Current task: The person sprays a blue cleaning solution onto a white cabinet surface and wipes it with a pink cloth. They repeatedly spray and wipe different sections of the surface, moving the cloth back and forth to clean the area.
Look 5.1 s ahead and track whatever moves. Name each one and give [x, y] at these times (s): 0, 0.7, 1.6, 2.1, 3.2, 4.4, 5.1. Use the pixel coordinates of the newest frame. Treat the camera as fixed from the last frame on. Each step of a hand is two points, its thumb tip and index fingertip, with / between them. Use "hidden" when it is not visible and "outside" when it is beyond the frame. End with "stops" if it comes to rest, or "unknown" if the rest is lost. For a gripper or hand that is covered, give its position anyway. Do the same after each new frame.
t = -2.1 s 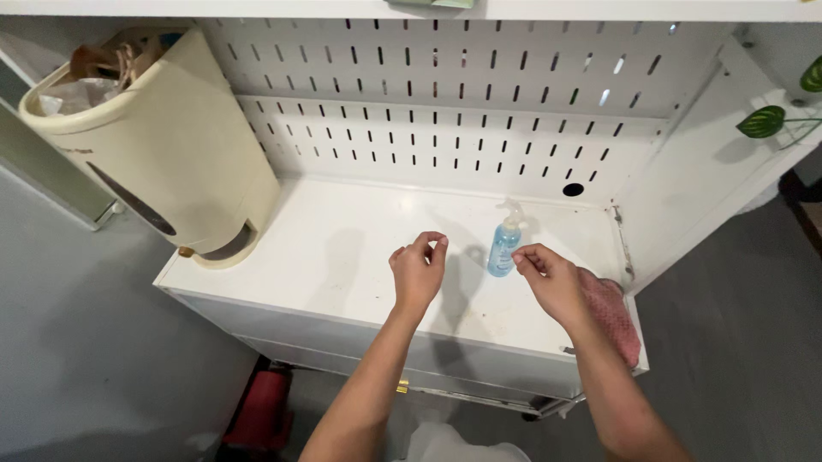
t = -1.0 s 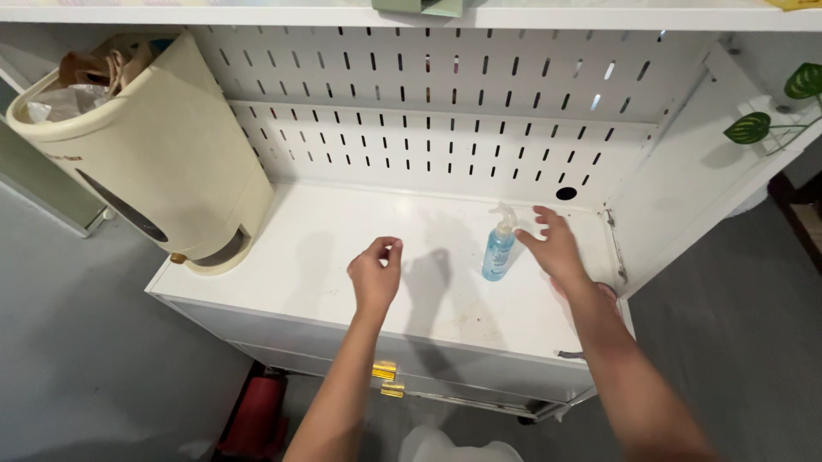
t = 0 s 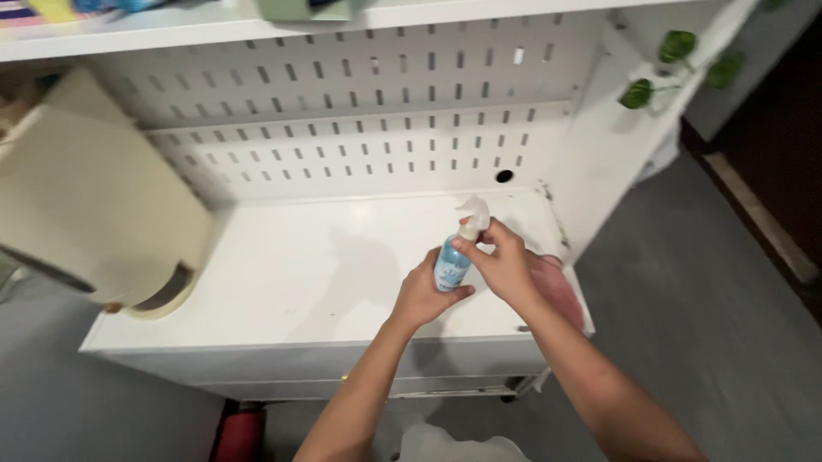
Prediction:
blue spray bottle: [455, 257] [623, 324] [545, 297] [527, 266] [559, 346] [545, 338] [487, 295]
pink cloth: [555, 287] [552, 292] [446, 261] [402, 248] [453, 271] [434, 274] [361, 238]
left hand: [470, 292]/[445, 252] [569, 297]/[562, 290] [440, 245]/[443, 232] [396, 236]/[401, 226] [451, 258]/[457, 248] [433, 276]/[438, 260] [372, 250]/[374, 236]
right hand: [456, 242]/[464, 221] [616, 289]/[638, 261] [539, 249]/[547, 241] [522, 229]/[526, 231] [552, 301]/[552, 296] [517, 289]/[523, 291] [457, 253]/[467, 249]

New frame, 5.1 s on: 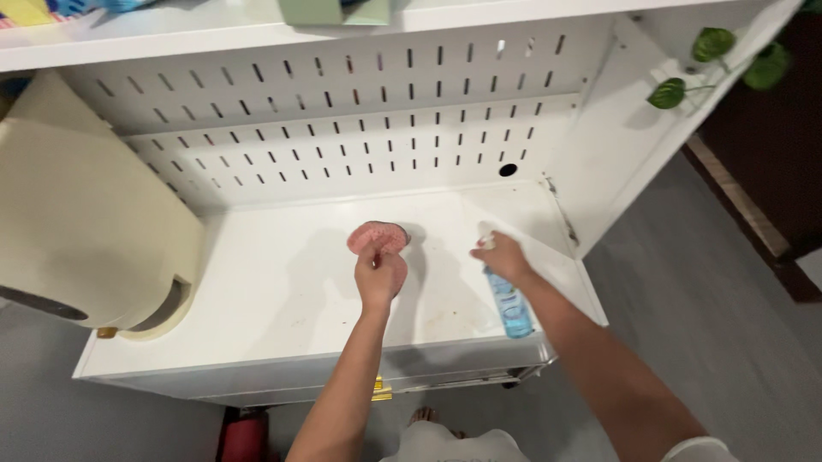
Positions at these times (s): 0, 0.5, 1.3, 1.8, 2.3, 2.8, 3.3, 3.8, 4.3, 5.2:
blue spray bottle: [507, 295] [478, 268] [434, 277] [461, 304] [491, 328] [534, 357] [546, 374] [486, 367] [375, 347] [189, 378]
pink cloth: [380, 246] [339, 244] [281, 262] [315, 262] [349, 265] [387, 274] [395, 282] [313, 315] [169, 357] outside
left hand: [387, 255]/[387, 240] [343, 253]/[345, 238] [295, 276]/[295, 258] [327, 277]/[327, 259] [356, 280]/[358, 262] [398, 291]/[396, 271] [405, 299]/[405, 279] [329, 321]/[318, 302] [207, 352]/[174, 346] [5, 456]/outside
right hand: [472, 252]/[480, 247] [445, 228]/[454, 230] [399, 239]/[413, 243] [422, 265]/[438, 269] [448, 289]/[458, 290] [481, 321]/[493, 323] [491, 343]/[493, 337] [427, 342]/[437, 338] [317, 329]/[328, 320] [119, 389]/[139, 372]

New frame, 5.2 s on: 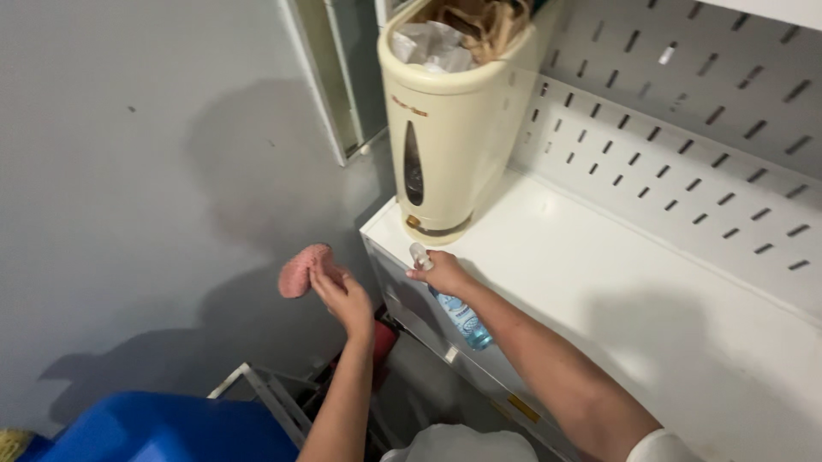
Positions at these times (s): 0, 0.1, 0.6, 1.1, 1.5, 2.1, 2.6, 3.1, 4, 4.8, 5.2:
blue spray bottle: [457, 307] [453, 305] [512, 316] [551, 283] [570, 292] [668, 296] [696, 307] stops
pink cloth: [307, 271] [315, 270] [355, 247] [428, 233] [455, 230] [569, 272] [594, 292] [586, 289] [531, 278] [622, 336] [644, 375]
left hand: [344, 272]/[317, 258] [344, 272]/[316, 262] [384, 263]/[360, 243] [453, 260]/[441, 234] [476, 263]/[469, 236] [546, 273]/[561, 264] [582, 266]/[587, 255] [459, 134]/[425, 106] [520, 255]/[534, 263] [592, 292]/[579, 277] [599, 307]/[590, 312]
right hand: [408, 275]/[421, 271] [406, 271]/[420, 269] [465, 275]/[478, 277] [521, 227]/[532, 232] [541, 235]/[549, 240] [672, 255]/[691, 254] [691, 281]/[746, 269] [677, 217]/[707, 193] [557, 269]/[545, 256] [654, 325]/[654, 324] [732, 359]/[709, 324]

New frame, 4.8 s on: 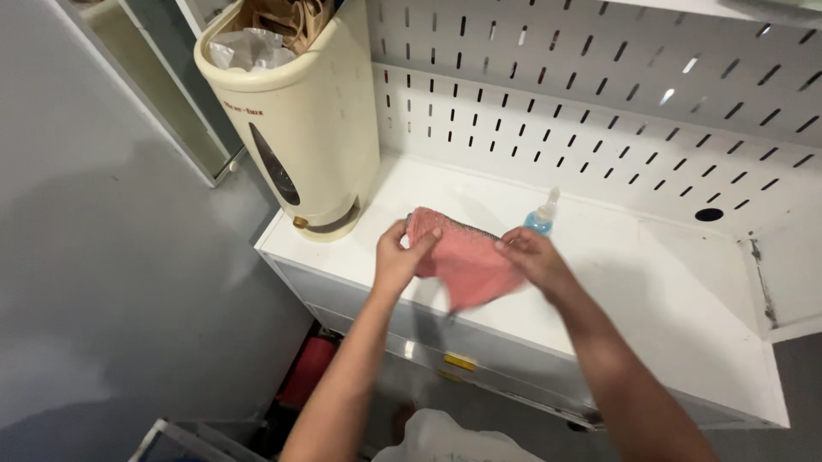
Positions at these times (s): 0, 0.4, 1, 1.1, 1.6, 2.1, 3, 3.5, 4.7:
pink cloth: [465, 261] [483, 285] [505, 299] [508, 299] [499, 305] [481, 274] [419, 229] [412, 252] [311, 230]
left hand: [436, 232]/[426, 224] [442, 243]/[441, 250] [457, 307]/[445, 264] [455, 318]/[444, 265] [437, 280]/[434, 271] [497, 304]/[486, 276] [380, 227]/[389, 232] [347, 246]/[347, 242] [259, 287]/[256, 285]
right hand: [499, 247]/[501, 247] [547, 253]/[532, 232] [554, 299]/[543, 260] [559, 300]/[549, 256] [552, 277]/[537, 268] [485, 253]/[467, 252] [456, 209]/[445, 225] [419, 279]/[414, 257] [285, 245]/[264, 227]

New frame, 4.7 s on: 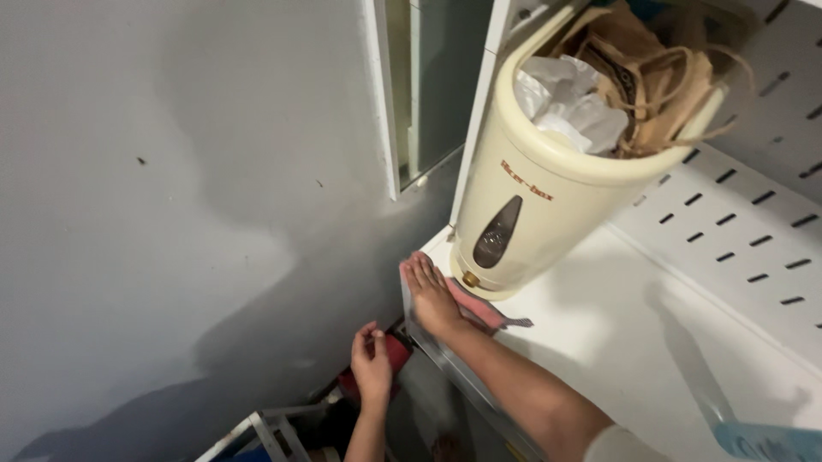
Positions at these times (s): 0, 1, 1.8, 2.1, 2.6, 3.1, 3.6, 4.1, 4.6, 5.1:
pink cloth: [465, 303] [535, 403] [468, 324] [436, 302] [496, 366] [573, 406] [613, 388] [562, 403] [642, 390] [582, 364]
left hand: [378, 332]/[375, 325] [446, 360]/[444, 326] [408, 341]/[411, 318] [398, 335]/[403, 317] [440, 334]/[440, 310] [502, 361]/[505, 333] [503, 364]/[504, 330] [497, 359]/[503, 327] [491, 354]/[493, 325] [495, 352]/[498, 321]
right hand: [422, 293]/[409, 263] [537, 382]/[514, 342] [433, 302]/[434, 277] [419, 268]/[421, 243] [465, 356]/[452, 328] [597, 400]/[585, 362] [575, 385]/[620, 338] [528, 378]/[510, 345] [659, 374]/[667, 341] [523, 328]/[528, 297]

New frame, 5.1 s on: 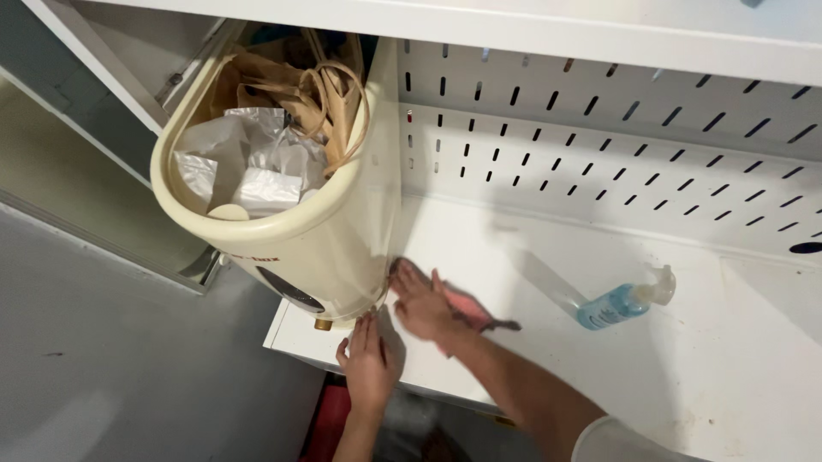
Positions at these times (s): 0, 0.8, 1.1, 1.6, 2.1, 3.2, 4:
pink cloth: [456, 303] [513, 261] [457, 248] [464, 279] [457, 352] [449, 358] [411, 338]
left hand: [382, 343]/[370, 314] [377, 344]/[363, 305] [369, 342]/[358, 305] [362, 354]/[360, 324] [365, 377]/[359, 352] [352, 402]/[344, 375] [335, 408]/[326, 385]
right hand: [396, 305]/[388, 274] [490, 233]/[509, 211] [426, 227]/[433, 202] [419, 278]/[406, 251] [414, 389]/[382, 363] [413, 390]/[379, 367] [346, 376]/[334, 338]

